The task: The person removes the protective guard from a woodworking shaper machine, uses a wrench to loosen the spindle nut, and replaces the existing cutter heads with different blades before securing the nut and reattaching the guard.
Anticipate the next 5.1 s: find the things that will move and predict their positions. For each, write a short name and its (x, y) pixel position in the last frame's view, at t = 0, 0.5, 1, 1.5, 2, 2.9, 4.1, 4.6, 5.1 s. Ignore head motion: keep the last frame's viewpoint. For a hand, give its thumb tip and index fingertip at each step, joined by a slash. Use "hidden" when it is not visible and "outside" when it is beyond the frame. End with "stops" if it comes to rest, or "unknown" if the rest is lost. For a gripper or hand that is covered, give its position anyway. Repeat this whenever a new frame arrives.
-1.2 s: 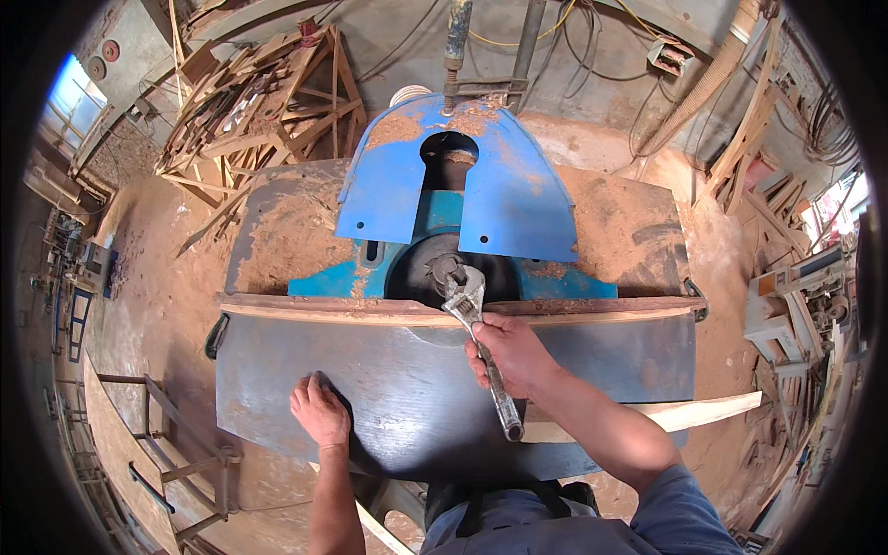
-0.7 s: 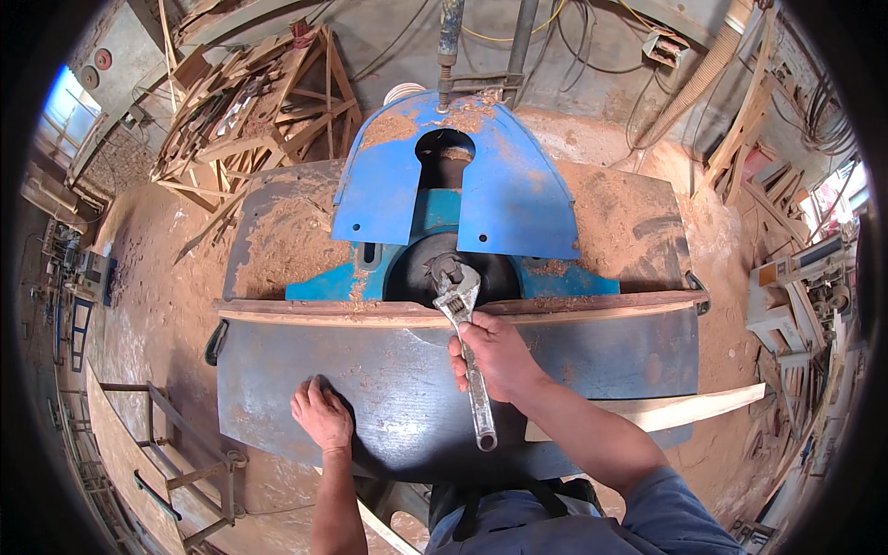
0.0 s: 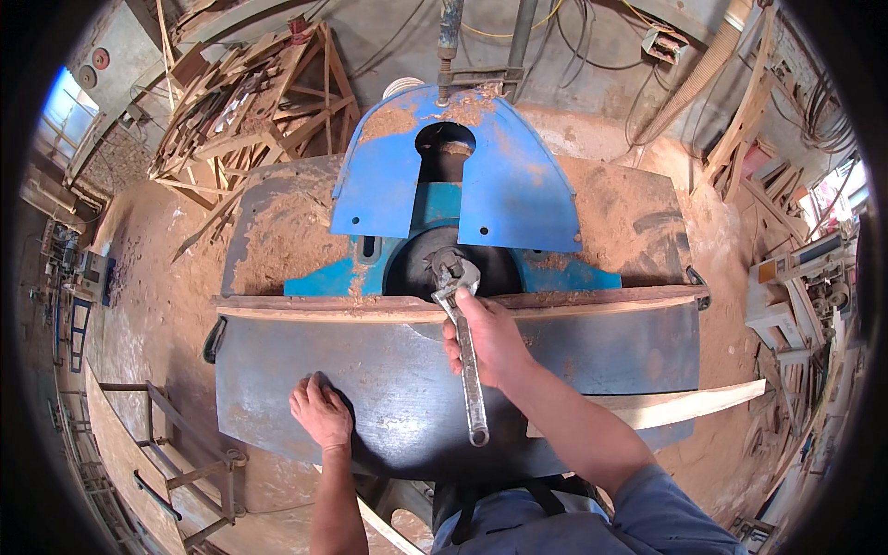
silver adjustable wrench: (466, 348) (467, 343) (457, 344) (440, 338) (400, 313) (521, 314) (510, 315) (490, 329) (489, 336)
dark metal spindle nut: (448, 265) (448, 265) (450, 258) (445, 260) (455, 262) (453, 263) (467, 259) stops
right hand: (456, 295)/(450, 316) (451, 285)/(445, 299) (447, 276)/(446, 297) (427, 318)/(421, 350) (376, 291)/(363, 332) (524, 318)/(524, 346) (516, 331)/(530, 356) (491, 344)/(496, 375) (488, 349)/(490, 382)

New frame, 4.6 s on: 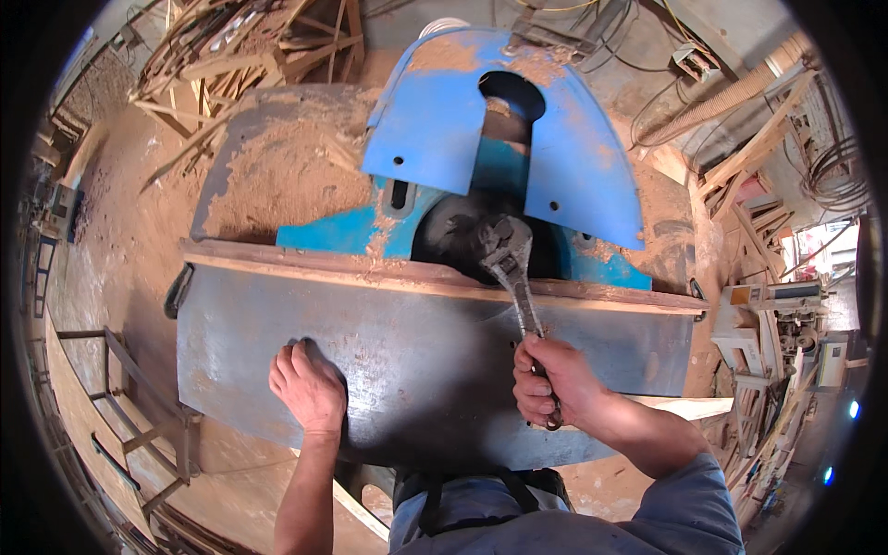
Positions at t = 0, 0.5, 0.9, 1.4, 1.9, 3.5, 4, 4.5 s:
silver adjustable wrench: (526, 314) (523, 321) (510, 314) (599, 377) (592, 390) stops
dark metal spindle nut: (501, 230) (502, 233) (475, 225) (497, 214) hidden hidden hidden hidden
left hand: (314, 363)/(297, 341) (316, 364)/(299, 344) (311, 358)/(294, 338) (316, 351)/(299, 332) (390, 485)/(403, 486) (390, 285)/(392, 282) (407, 319)/(407, 314) (398, 460)/(384, 460)
right hand: (527, 331)/(530, 367) (525, 336)/(524, 374) (510, 332)/(517, 371) (603, 392)/(614, 389) (543, 270)/(550, 219) (529, 175)/(535, 146) unknown

